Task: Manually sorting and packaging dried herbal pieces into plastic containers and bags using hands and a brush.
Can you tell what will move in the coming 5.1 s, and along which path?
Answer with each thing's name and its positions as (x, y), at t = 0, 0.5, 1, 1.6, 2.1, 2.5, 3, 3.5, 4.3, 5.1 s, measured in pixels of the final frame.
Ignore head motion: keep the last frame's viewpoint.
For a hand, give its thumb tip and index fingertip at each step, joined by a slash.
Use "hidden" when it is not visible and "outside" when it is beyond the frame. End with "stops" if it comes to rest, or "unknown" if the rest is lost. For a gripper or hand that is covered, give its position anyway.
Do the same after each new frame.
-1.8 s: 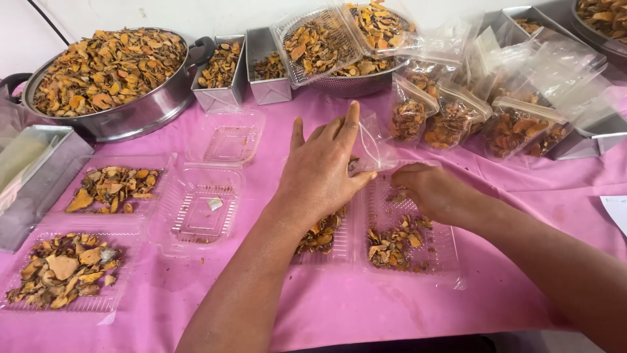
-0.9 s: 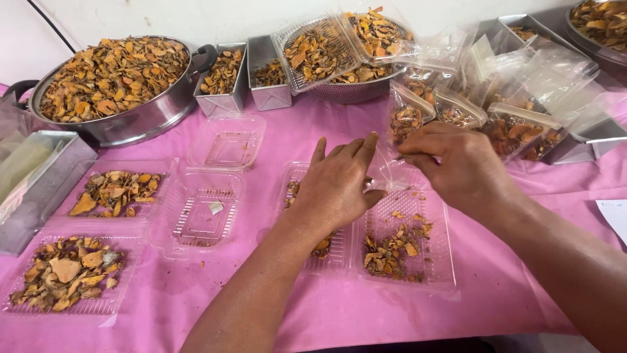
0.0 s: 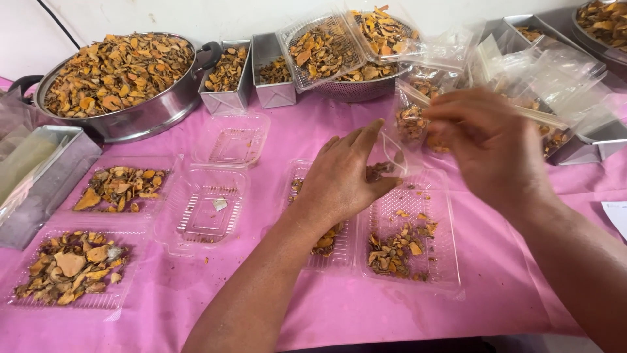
small clear zip bag: (392, 157) (375, 139) (388, 157) (394, 160) (397, 162) (397, 160) (373, 133) (387, 159) (401, 170) (390, 141)
left hand: (399, 186)/(381, 121) (361, 123)/(369, 101) (385, 179)/(383, 118) (386, 183)/(388, 125) (400, 189)/(392, 130) (413, 182)/(392, 123) (373, 134)/(360, 86) (382, 182)/(381, 121) (406, 198)/(403, 135) (400, 151)/(368, 89)
right hand: (436, 126)/(429, 113) (389, 269)/(359, 238) (406, 258)/(390, 227) (421, 231)/(412, 228) (421, 150)/(401, 138) (432, 132)/(425, 114) (426, 250)/(400, 214) (420, 233)/(416, 233) (426, 165)/(410, 146) (422, 171)/(407, 164)

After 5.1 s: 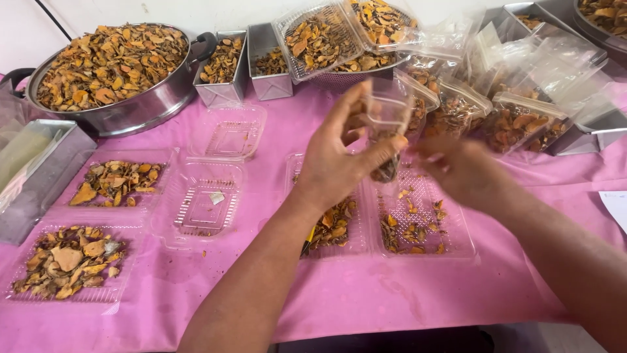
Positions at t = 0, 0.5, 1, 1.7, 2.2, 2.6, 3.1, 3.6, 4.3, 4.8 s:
small clear zip bag: (387, 132) (377, 126) (391, 147) (397, 154) (400, 147) (385, 125) stops
left hand: (397, 142)/(365, 80) (397, 152)/(359, 84) (387, 173)/(384, 114) (404, 187)/(397, 119) (413, 172)/(390, 111) (398, 151)/(365, 89) (400, 154)/(370, 91) stops
right hand: (420, 163)/(404, 156) (387, 243)/(375, 200) (393, 245)/(387, 240) (422, 151)/(414, 135) (434, 125)/(422, 109) (440, 245)/(410, 201) (448, 241)/(443, 256) (409, 189)/(398, 191) (422, 168)/(406, 180) (422, 175)/(401, 164)

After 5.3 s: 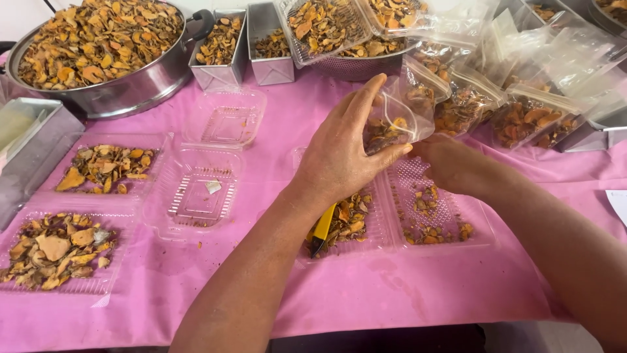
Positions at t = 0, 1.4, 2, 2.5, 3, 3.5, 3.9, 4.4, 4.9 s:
small clear zip bag: (397, 119) (395, 125) (394, 126) (396, 129) (403, 134) (408, 140) (412, 139) (408, 141) (406, 135)
left hand: (407, 149)/(382, 77) (406, 152)/(385, 78) (407, 154)/(385, 80) (403, 154)/(388, 86) (411, 165)/(399, 91) (423, 173)/(405, 100) (428, 172)/(408, 96) (415, 170)/(399, 97) (416, 166)/(397, 92)
right hand: (431, 170)/(407, 155) (404, 225)/(390, 196) (407, 225)/(393, 216) (410, 240)/(398, 230) (438, 192)/(425, 184) (435, 129)/(426, 113) (469, 170)/(456, 145) (449, 243)/(395, 245) (447, 248)/(413, 259)

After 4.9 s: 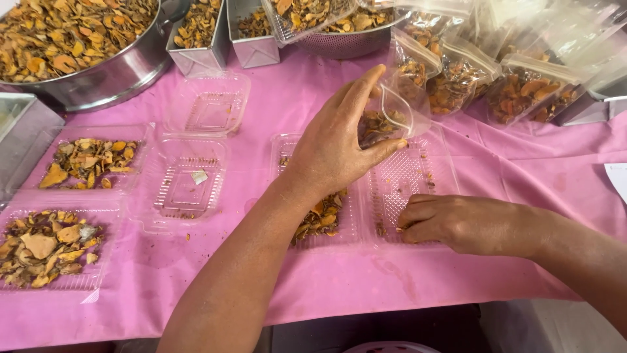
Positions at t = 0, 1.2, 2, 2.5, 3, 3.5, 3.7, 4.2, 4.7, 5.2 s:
small clear zip bag: (392, 113) (403, 124) (404, 119) (399, 118) (401, 123) (406, 121) stops
left hand: (403, 145)/(381, 66) (417, 154)/(391, 71) (411, 152)/(390, 71) (414, 159)/(391, 68) (415, 159)/(399, 80) (418, 158)/(396, 73) (415, 157)/(395, 74) (417, 154)/(396, 70) stops
right hand: (438, 229)/(403, 241) (453, 86)/(428, 87) (439, 235)/(408, 249) (460, 177)/(450, 176) (424, 109)/(409, 94) (431, 190)/(422, 157) (426, 190)/(421, 161) (429, 188)/(407, 158) (449, 184)/(433, 190) (438, 153)/(443, 159)

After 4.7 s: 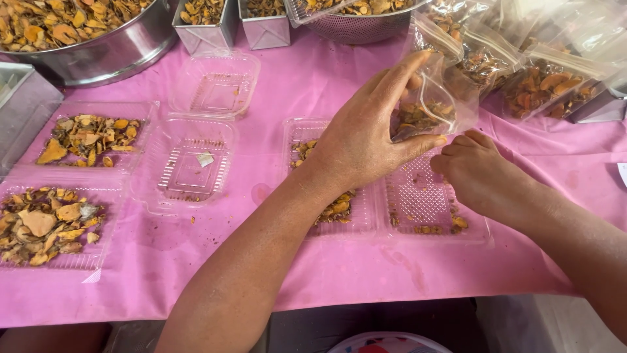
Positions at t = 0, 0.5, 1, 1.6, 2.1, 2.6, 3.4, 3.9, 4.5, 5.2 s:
left hand: (443, 144)/(427, 53) (442, 144)/(428, 53) (444, 152)/(431, 68) (442, 148)/(426, 55) (442, 144)/(425, 57) (441, 147)/(425, 57) (447, 150)/(430, 56) (442, 144)/(427, 56) (447, 146)/(430, 51) (450, 144)/(436, 51)
right hand: (462, 178)/(444, 184) (455, 146)/(458, 153) (450, 85)/(450, 88) (476, 202)/(464, 184) (470, 214)/(459, 222) (475, 167)/(472, 182) (523, 78)/(526, 69) (412, 226)/(409, 226) (411, 222)/(416, 223) (479, 101)/(483, 83)

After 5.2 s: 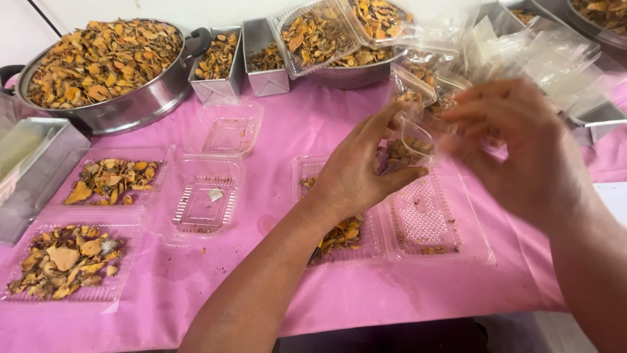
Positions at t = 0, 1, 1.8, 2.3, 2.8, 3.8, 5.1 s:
small clear zip bag: (409, 143) (397, 167) (407, 169) (406, 157) (419, 167) (421, 169) (404, 156)
left hand: (425, 174)/(405, 100) (404, 136)/(415, 129) (414, 147)/(426, 137) (400, 136)/(401, 117) (405, 138)/(402, 129) (412, 141)/(411, 136) (397, 131)/(394, 128)
right hand: (443, 138)/(446, 124) (432, 186)/(406, 179) (439, 177)/(447, 196) (440, 141)/(428, 142) (429, 138)/(422, 129) (426, 143)/(431, 119) (420, 128)/(423, 121)

